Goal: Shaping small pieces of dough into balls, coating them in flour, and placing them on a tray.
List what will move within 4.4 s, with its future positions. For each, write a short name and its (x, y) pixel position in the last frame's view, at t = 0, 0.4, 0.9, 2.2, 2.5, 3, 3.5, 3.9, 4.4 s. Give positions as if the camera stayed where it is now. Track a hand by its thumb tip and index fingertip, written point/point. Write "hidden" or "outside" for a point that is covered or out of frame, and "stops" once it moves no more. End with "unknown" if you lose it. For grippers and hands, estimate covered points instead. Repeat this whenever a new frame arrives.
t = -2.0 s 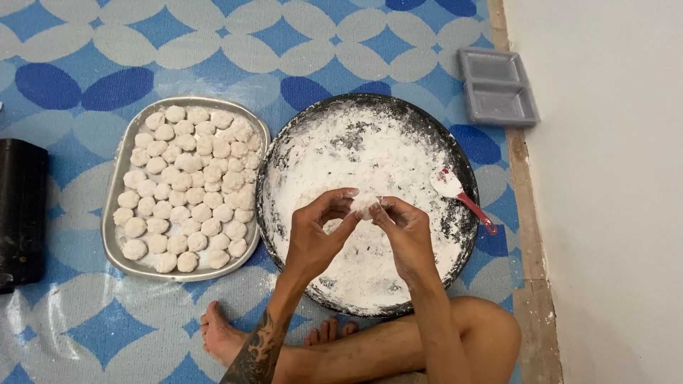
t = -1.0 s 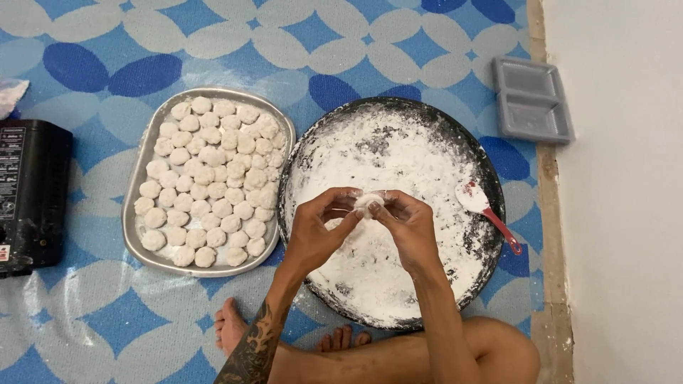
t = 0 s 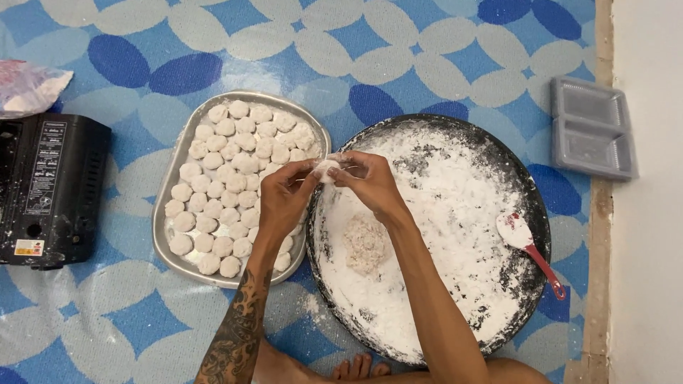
small floured dough ball: (327, 170) (311, 162) hidden hidden hidden hidden hidden hidden hidden
large lump of dough: (365, 242) (365, 242) (365, 242) (367, 249) (373, 249) (379, 258) (390, 269) (386, 256) (381, 255)
left hand: (318, 174)/(318, 161) (308, 168)/(302, 157) (282, 177)/(281, 157) (362, 268)/(371, 226) (369, 270)/(366, 231) (382, 286)/(361, 250) (368, 291)/(397, 244) (383, 278)/(365, 232) (376, 272)/(381, 243)
right hand: (326, 171)/(328, 161) (317, 158)/(318, 148) (320, 159)/(325, 142) (376, 251)/(373, 242) (381, 253)/(382, 241) (381, 263)/(396, 247) (400, 280)/(413, 260) (399, 277)/(403, 259) (393, 267)/(391, 246)

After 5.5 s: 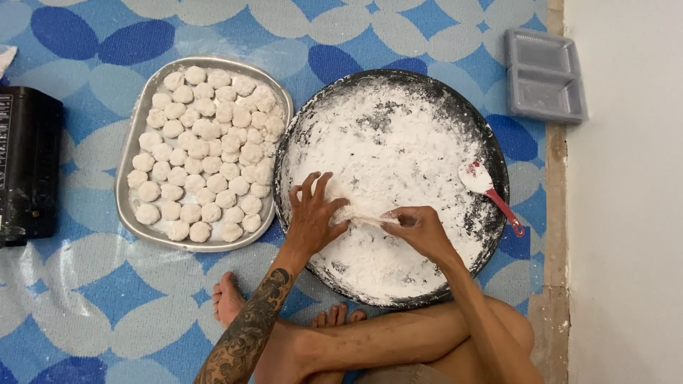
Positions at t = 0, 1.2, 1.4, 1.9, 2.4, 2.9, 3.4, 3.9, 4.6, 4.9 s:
small floured dough ball: (386, 220) (398, 198) (397, 208) (392, 194) (414, 185) (397, 186) (391, 180) (409, 179) (413, 173) (417, 167)
left hand: (346, 221)/(343, 207) (342, 209)/(337, 186) stops
right hand: (381, 228)/(383, 218) (389, 201)/(399, 187) (392, 224)/(393, 202) (388, 197)/(389, 194) (404, 193)/(414, 177) (398, 190)/(397, 182) (389, 181)/(392, 179) (399, 179)/(405, 174) (414, 176)/(416, 172) (420, 170)/(421, 167)

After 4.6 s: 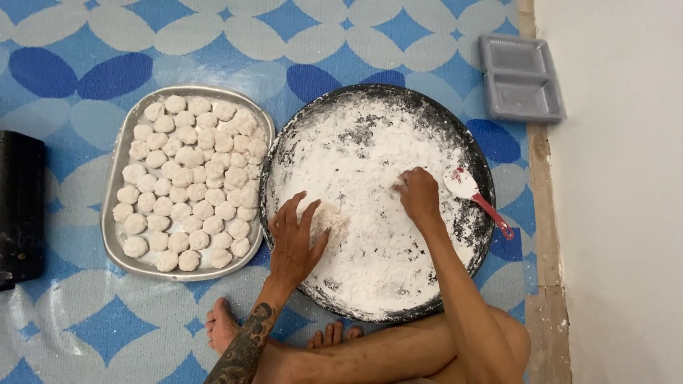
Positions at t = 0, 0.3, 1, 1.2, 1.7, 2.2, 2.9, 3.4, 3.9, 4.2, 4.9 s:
small floured dough ball: (398, 183) (402, 178) (404, 176) (403, 184) (392, 192) (399, 197) (393, 202) (389, 203) (385, 204) (392, 199) (394, 192)
right hand: (399, 187)/(402, 183) (405, 181)/(405, 177) (401, 177)/(404, 169) (393, 190)/(400, 185) (395, 196)/(395, 194) (393, 210)/(395, 207) (387, 213)/(392, 201) (385, 217)/(381, 207) (383, 210)/(389, 203) (387, 200)/(387, 190) (378, 210)/(397, 191)

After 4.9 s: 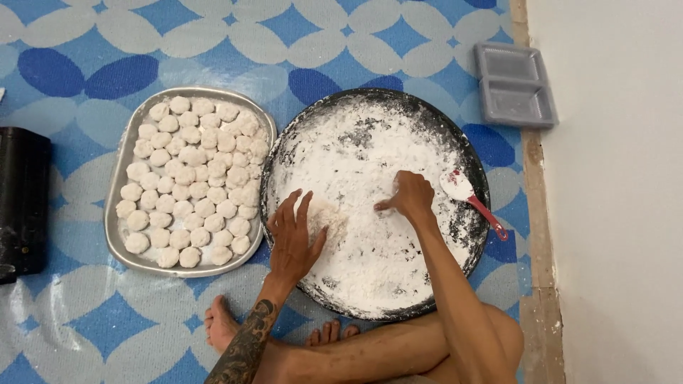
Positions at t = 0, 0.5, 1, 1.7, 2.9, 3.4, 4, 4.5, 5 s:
small floured dough ball: (392, 193) (389, 198) (389, 191) hidden (388, 214) (393, 204) (403, 211) (397, 211) (391, 210)
right hand: (376, 211)/(395, 193) (381, 206)/(389, 189) (386, 194)/(391, 187) (395, 210)/(391, 200) (385, 218)/(389, 214) (389, 206)/(393, 208) (395, 218)/(397, 212) (383, 222)/(387, 214) (384, 225)/(391, 214)

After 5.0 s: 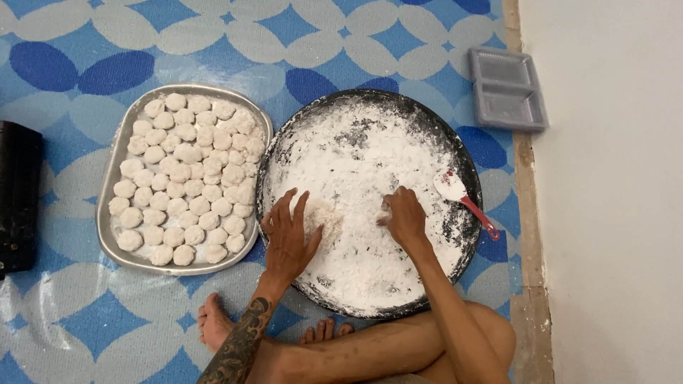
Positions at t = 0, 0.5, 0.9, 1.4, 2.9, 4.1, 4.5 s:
small floured dough ball: (385, 209) (383, 214) (388, 201) (383, 209) (384, 205) (373, 230) (380, 231)
left hand: (320, 226)/(307, 195) (320, 225)/(308, 195) (319, 225)/(308, 195) (319, 226)/(307, 193) (320, 225)/(306, 193) (367, 226)/(370, 217) (375, 233)/(382, 223)
right hand: (379, 223)/(385, 212) (381, 223)/(380, 216) (379, 212)/(389, 204) (385, 212)/(383, 209) (373, 216)/(384, 204) (373, 232)/(375, 225) (382, 226)/(376, 219)

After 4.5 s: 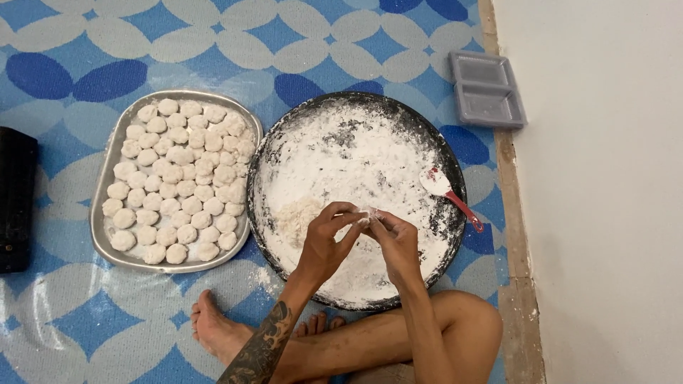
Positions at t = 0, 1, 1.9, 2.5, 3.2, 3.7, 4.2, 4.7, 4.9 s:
small floured dough ball: (365, 221) (354, 218) (361, 219) (354, 220) (356, 215) (357, 216) (353, 208) stops
left hand: (360, 222)/(366, 212) (352, 220)/(352, 208) (347, 233)/(353, 208) (354, 229)/(356, 210) (352, 222)/(349, 207) (356, 226)/(352, 200) (348, 214)/(345, 200) (349, 217)/(343, 185) (351, 216)/(349, 201)
right hand: (368, 217)/(362, 211) (358, 221)/(358, 211) (363, 222)/(369, 217) (357, 226)/(365, 200) (359, 221)/(363, 214) (365, 220)/(376, 210) (358, 218)/(363, 211) (362, 218)/(376, 205) (359, 220)/(365, 210)

